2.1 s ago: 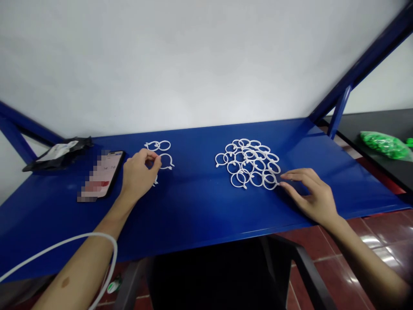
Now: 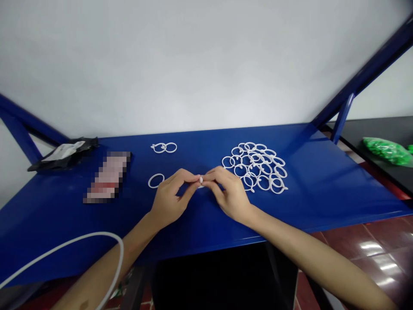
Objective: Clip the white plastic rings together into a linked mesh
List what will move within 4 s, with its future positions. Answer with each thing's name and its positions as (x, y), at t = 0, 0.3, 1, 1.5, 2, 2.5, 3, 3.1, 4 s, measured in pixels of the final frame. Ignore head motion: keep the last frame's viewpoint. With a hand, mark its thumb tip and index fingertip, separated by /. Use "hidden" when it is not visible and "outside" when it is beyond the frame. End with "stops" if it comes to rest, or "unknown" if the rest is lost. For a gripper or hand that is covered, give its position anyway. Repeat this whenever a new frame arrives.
white plastic ring: (201, 182) (202, 174) (202, 176) (207, 181) (210, 185) (290, 162) (292, 171) (290, 170) (287, 168)
left hand: (197, 181)/(200, 182) (196, 178)/(199, 176) (200, 179)/(202, 178) (206, 190)/(206, 190) (210, 200)/(214, 202) (168, 169)/(167, 165) (154, 178)/(164, 167) (153, 180)/(164, 169) (164, 176)/(161, 177)
right hand: (207, 180)/(200, 183) (210, 177)/(206, 173) (248, 188)/(255, 195) (224, 196)/(225, 187) (219, 192)/(213, 193) (293, 161)/(293, 161) (294, 167)/(292, 168) stops

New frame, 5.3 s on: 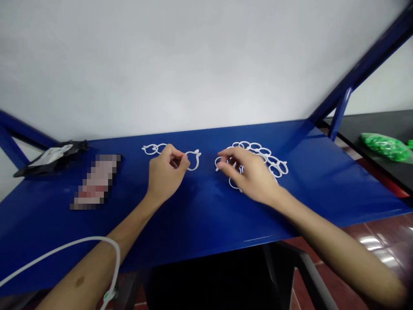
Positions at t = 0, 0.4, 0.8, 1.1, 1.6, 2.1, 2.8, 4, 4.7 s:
white plastic ring: (191, 161) (196, 167) (197, 174) (199, 179) (206, 173) (271, 149) stops
white plastic ring: (163, 148) (163, 148) (163, 148) (163, 148) (163, 148) (163, 148) (172, 153) (206, 177) (226, 155)
left hand: (185, 158)/(181, 162) (191, 166)/(188, 165) (198, 168)/(201, 164) (201, 173)/(201, 174) (199, 172)/(202, 167) (169, 156)/(170, 148) (174, 158)/(175, 161) (203, 173)/(206, 175) (187, 160)/(189, 158)
right hand: (221, 162)/(221, 156) (203, 169)/(203, 171) (205, 172)/(205, 172) (207, 175)/(205, 180) (218, 164)/(214, 164) (271, 145)/(271, 146) (274, 141)/(270, 143) (210, 176)/(209, 177) (232, 151)/(222, 153)

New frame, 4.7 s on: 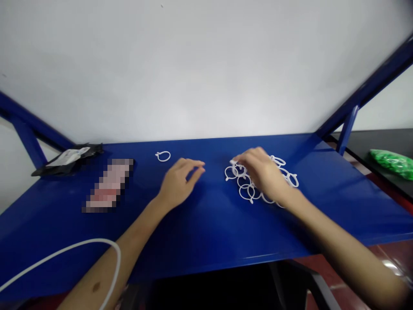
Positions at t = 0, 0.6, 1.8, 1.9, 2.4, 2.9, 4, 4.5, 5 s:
white plastic ring: (238, 166) (252, 151) stops
white plastic ring: (164, 156) (165, 158) (217, 177) (219, 184) (218, 189) (221, 196) (238, 155) stops
left hand: (199, 169)/(201, 166) (169, 162)/(167, 161) (212, 187)/(214, 187) (211, 185)/(212, 184) (213, 182)/(214, 180) (215, 185)/(217, 188) (230, 155)/(230, 157) (188, 165)/(190, 160) (183, 168)/(186, 162)
right hand: (244, 162)/(234, 163) (250, 149)/(249, 151) (221, 174)/(218, 175) (220, 177)/(217, 178) (219, 183)/(220, 191) (222, 190)/(217, 191) (267, 149)/(261, 152) (204, 211)/(203, 193) (198, 227)/(195, 202)

